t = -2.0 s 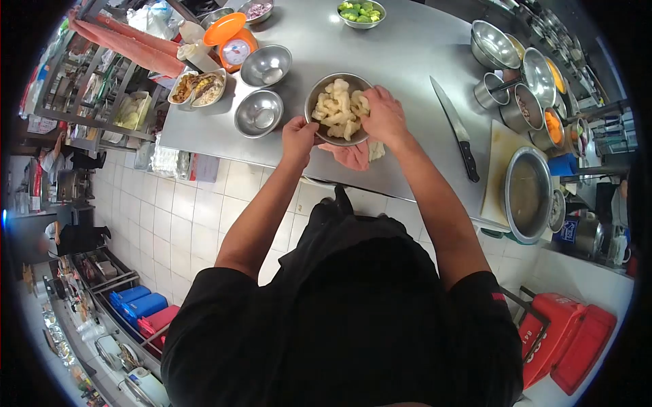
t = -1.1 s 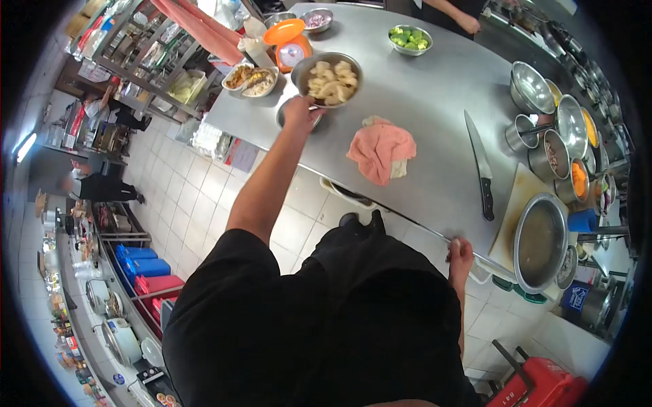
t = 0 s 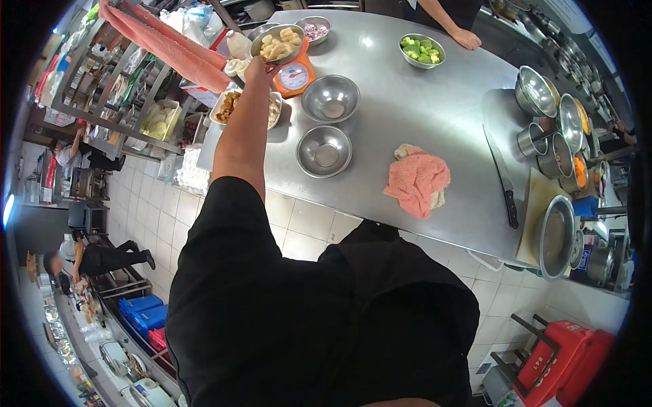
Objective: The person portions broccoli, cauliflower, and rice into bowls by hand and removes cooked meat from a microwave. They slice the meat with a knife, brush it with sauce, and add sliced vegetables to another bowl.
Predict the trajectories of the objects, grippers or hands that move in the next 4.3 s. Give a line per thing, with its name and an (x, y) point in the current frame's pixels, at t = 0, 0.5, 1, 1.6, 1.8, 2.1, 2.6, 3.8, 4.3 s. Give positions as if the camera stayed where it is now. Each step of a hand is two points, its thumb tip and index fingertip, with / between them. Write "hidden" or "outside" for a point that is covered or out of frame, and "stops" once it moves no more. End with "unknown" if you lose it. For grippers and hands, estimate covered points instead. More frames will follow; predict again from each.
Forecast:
steel bowl of pale food chunks: (278, 44) (276, 44) (289, 43) (488, 159) (529, 215) (552, 292) (560, 321) (612, 202) (612, 202)
empty steel bowl: hidden hidden hidden hidden hidden hidden (603, 205) (603, 205) (603, 221)
left hand: (265, 58)/(266, 56) (267, 61)/(266, 59) (287, 63)/(287, 66) (476, 182)/(475, 179) (520, 228)/(519, 221) (549, 287)/(550, 286) (562, 295)/(561, 294) (577, 271)/(576, 270) (575, 273)/(574, 271)
right hand: (441, 305)/(440, 306) (434, 314)/(434, 315) (436, 323)/(434, 326) (493, 311)/(491, 310) (502, 326)/(500, 323) (541, 327)/(539, 323) (545, 333)/(545, 331) (604, 222)/(603, 220) (602, 232)/(600, 231)

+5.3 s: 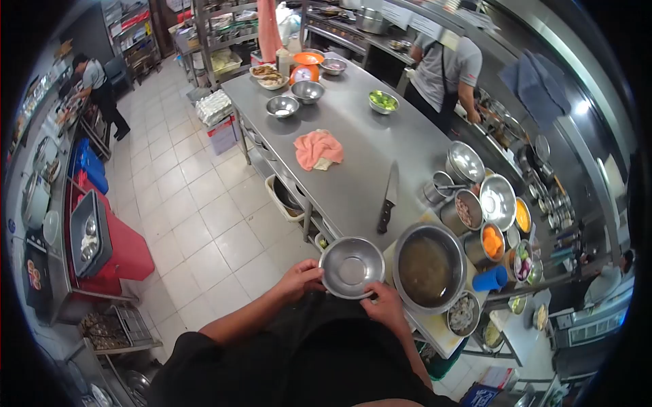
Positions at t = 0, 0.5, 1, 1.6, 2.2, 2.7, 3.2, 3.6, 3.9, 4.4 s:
empty steel bowl: (351, 268) (256, 201) (233, 181) (218, 154) (218, 172) (222, 170) (224, 170) (262, 115) (281, 104) (281, 104)
pink cloth: (318, 149) (318, 149) (316, 146) (317, 149) (317, 149) (317, 149) (317, 149) (313, 145) (314, 142) (298, 135)
white paper order ticket: (396, 15) (396, 15) (396, 15) (396, 15) outside (357, 3) hidden hidden hidden hidden
left hand: (321, 268)/(323, 270) (242, 218)/(237, 222) (223, 196)/(218, 200) (206, 165)/(201, 168) (205, 182)/(201, 183) (208, 178)/(204, 180) (210, 176)/(206, 178) (246, 117)/(244, 119) (259, 112)/(260, 115) (199, 200)/(200, 202)
right hand: (364, 300)/(368, 291) (317, 169)/(319, 150) (310, 142)/(313, 140) (355, 23)/(360, 25) (364, 3)/(363, 9) (378, 7)/(371, 13) (326, 101)/(335, 103) (298, 140)/(308, 129) (300, 137)/(309, 126) (280, 120)/(285, 113)

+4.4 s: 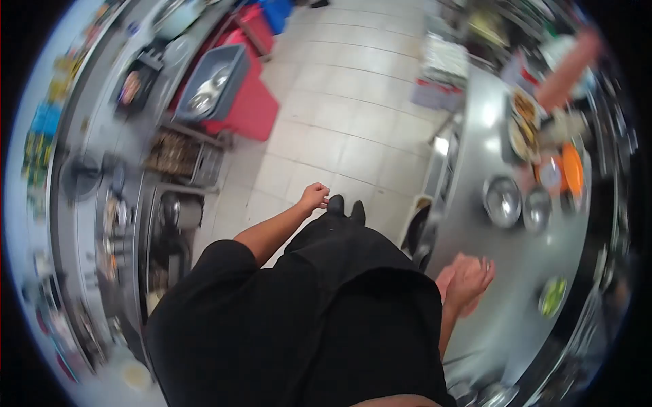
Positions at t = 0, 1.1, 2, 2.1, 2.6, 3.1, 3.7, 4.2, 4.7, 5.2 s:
steel rice bowl: (220, 78) (220, 78) (220, 78) (220, 78) (220, 77) (213, 84) (198, 93) (207, 93) stops
portion of white rice: hidden (208, 90) (208, 90) (208, 90) (208, 89) (219, 86) (231, 83) (213, 99) (213, 97) (209, 89)
left hand: (330, 191)/(329, 192) (228, 113)/(230, 114) (213, 89)/(213, 92) (215, 89)/(214, 93) (218, 87)/(218, 90) (216, 91)/(215, 93) (202, 100)/(201, 101) (212, 102)/(211, 102) stops
right hand: (468, 257)/(481, 254) (314, 66)/(317, 64) (220, 34)/(223, 41) (216, 39)/(220, 44) (201, 84)/(206, 88) (207, 95)/(215, 97) (218, 86)/(228, 89) (194, 82)/(198, 87) (226, 80)/(230, 82) (201, 80)/(205, 83)

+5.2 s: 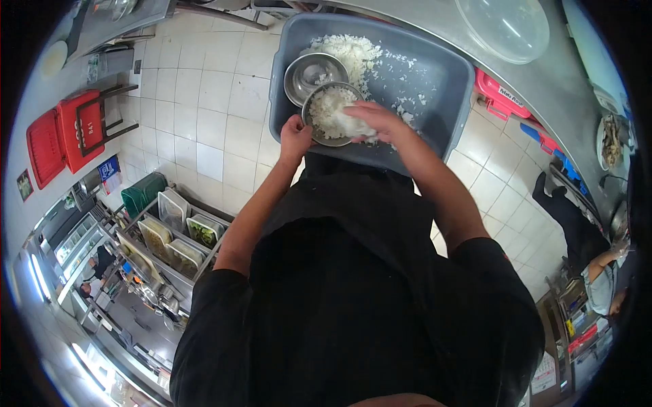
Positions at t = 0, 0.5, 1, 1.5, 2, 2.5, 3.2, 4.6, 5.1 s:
steel rice bowl: (334, 114) (332, 110) (320, 113) (273, 123) (187, 161) (139, 198) (142, 259) (164, 291) (159, 295)
portion of white rice: (337, 113) (332, 109) (320, 112) (262, 130) (177, 175) (138, 204) (141, 261) (155, 297) (152, 298)
left hand: (309, 127)/(303, 131) (309, 126)/(305, 128) (299, 130)/(293, 133) (262, 137)/(257, 139) (194, 165)/(191, 170) (152, 204)/(152, 207) (153, 258)/(154, 260) (164, 289)/(165, 290) (161, 294)/(161, 295)
right hand: (350, 110)/(347, 112) (406, 111)/(409, 106) (392, 140)/(389, 136) (390, 105)/(390, 94) (176, 153)/(176, 148) (128, 204)/(129, 203) (133, 259)/(134, 258) (160, 282)/(162, 281) (156, 289)/(156, 288)

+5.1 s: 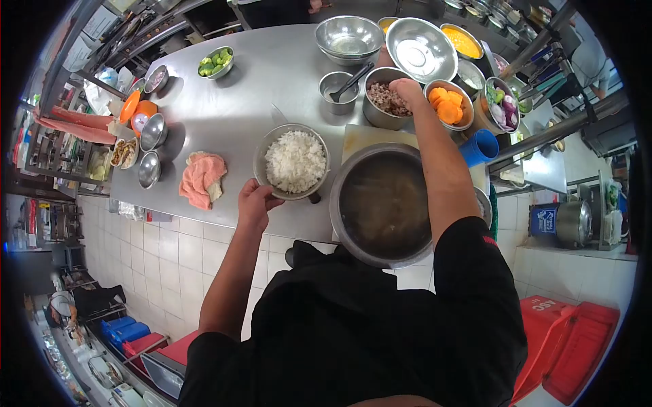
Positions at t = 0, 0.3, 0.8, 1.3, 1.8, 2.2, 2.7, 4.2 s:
steel rice bowl: (292, 161) (311, 147) (331, 130) (315, 140) (309, 204) (383, 246) (546, 223) (549, 158)
handful of chopped meat: (401, 101) (403, 99) (378, 83) (307, 134) (302, 199) (389, 242) (550, 218) hidden
portion of white rice: (295, 161) (315, 148) (334, 130) (318, 149) (311, 220) (386, 261) (539, 222) hidden
left hand: (270, 187)/(269, 184) (289, 172)/(286, 170) (311, 150)/(307, 149) (295, 170)/(292, 168) (289, 240)/(286, 233) (357, 280)/(351, 282) (502, 262)/(500, 259) (325, 329)/(326, 327)
right hand: (390, 87)/(390, 89) (393, 82)/(393, 84) (367, 71)/(364, 70) (303, 120)/(299, 117) (305, 172)/(302, 165) (421, 229)/(422, 234) (553, 233)/(551, 239) (475, 266)/(479, 265)

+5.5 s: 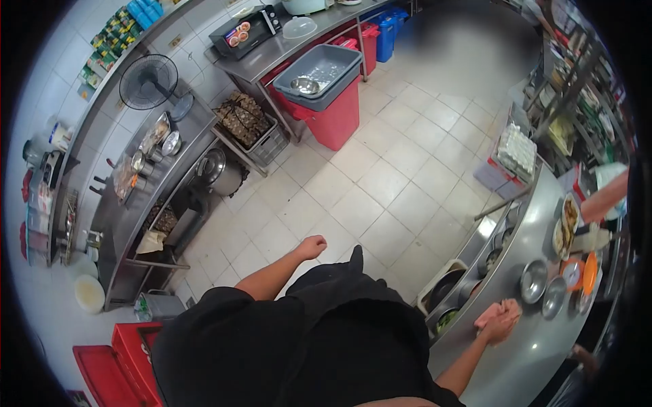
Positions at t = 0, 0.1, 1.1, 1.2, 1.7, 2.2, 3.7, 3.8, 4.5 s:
left hand: (323, 247)/(322, 246) (333, 242)/(332, 241) (312, 136)/(312, 140) (301, 149)/(300, 154) (275, 172)/(276, 175) (235, 153)/(237, 156) (231, 148)/(231, 151) (231, 146)/(232, 149) (231, 137)/(231, 140)
right hand: (505, 308)/(520, 310) (507, 307)/(521, 308) (442, 156)/(453, 156) (429, 138)/(438, 136) (311, 47)/(313, 46) (272, 40)/(274, 41) (261, 14)/(265, 19) (263, 14)/(266, 19) (272, 19)/(275, 21)

